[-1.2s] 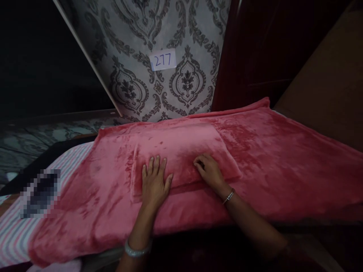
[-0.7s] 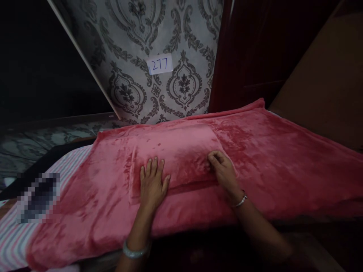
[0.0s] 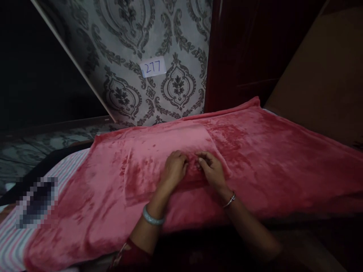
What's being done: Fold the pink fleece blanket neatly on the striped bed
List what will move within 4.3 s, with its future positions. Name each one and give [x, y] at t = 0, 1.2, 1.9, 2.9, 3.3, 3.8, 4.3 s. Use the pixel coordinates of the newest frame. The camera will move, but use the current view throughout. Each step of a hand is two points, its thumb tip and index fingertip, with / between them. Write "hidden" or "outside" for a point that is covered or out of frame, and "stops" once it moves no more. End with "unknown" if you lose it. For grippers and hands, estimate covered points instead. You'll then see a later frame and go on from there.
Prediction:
left hand: [185, 163]/[188, 165] [178, 163]/[182, 163] [89, 194]/[94, 182] [168, 182]/[176, 172] [176, 188]/[183, 177] [191, 190]/[195, 179] [190, 189]/[195, 178]
right hand: [199, 159]/[196, 155] [190, 166]/[187, 168] [201, 156]/[197, 150] [207, 176]/[194, 166] [212, 175]/[205, 171] [199, 172]/[196, 170] [206, 165]/[204, 165]

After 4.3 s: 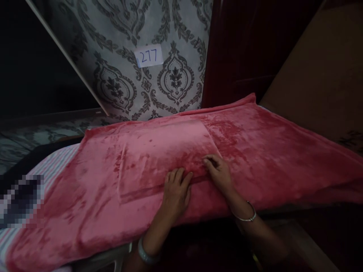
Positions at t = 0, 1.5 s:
left hand: [187, 185]/[192, 174] [130, 150]/[122, 148]
right hand: [203, 160]/[201, 160] [203, 133]/[202, 128]

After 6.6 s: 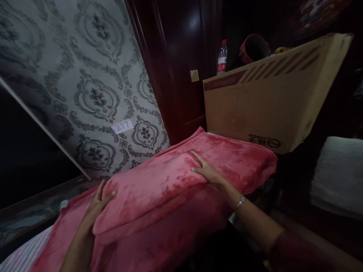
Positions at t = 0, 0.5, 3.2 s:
folded pink fleece blanket: [153, 190] [167, 205] [168, 203]
left hand: [119, 190]/[109, 182] [117, 229]/[120, 227] [141, 201]/[143, 205]
right hand: [189, 172]/[190, 153] [204, 192]/[204, 176] [184, 177]/[182, 172]

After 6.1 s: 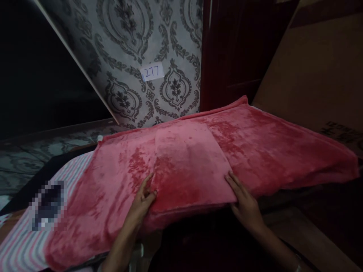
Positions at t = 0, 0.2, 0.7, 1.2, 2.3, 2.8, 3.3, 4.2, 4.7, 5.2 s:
left hand: [158, 189]/[151, 174] [159, 169]/[149, 160] [156, 157]/[151, 146] [173, 141]/[169, 133] [172, 141]/[168, 133] [171, 142]/[167, 134] [172, 142]/[165, 135] [157, 139]/[153, 138] [160, 147]/[150, 142] [163, 143]/[154, 131]
right hand: [235, 198]/[227, 178] [235, 196]/[227, 176] [234, 194]/[226, 177] [185, 195]/[175, 175] [203, 137]/[202, 138] [197, 125]/[197, 127] [200, 127]/[199, 131] [205, 128]/[201, 133] [211, 147]/[207, 145] [223, 149]/[216, 138]

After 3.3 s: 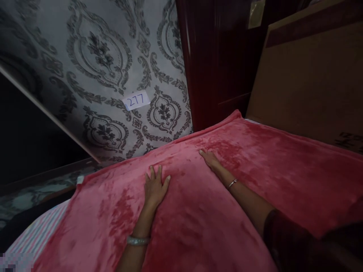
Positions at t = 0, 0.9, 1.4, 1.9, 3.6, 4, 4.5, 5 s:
folded pink fleece blanket: [193, 208] [191, 210] [191, 218] [187, 216] hidden hidden hidden hidden
left hand: [168, 177]/[160, 167] [150, 175]/[146, 174] [151, 193]/[140, 182] [153, 195]/[143, 172] unknown
right hand: [199, 152]/[198, 157] [205, 155]/[201, 161] [218, 186]/[212, 181] [237, 198]/[222, 175] unknown

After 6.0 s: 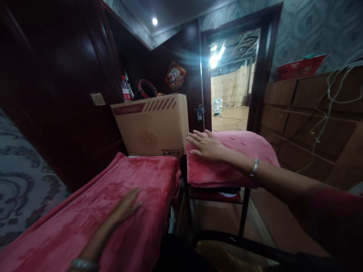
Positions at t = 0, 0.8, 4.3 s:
large pink fleece blanket: [94, 227] [94, 227] outside
left hand: [139, 201]/[141, 189] [102, 246]/[108, 232] unknown
right hand: [189, 150]/[185, 138] [222, 154]/[215, 146] [98, 240]/[82, 235]

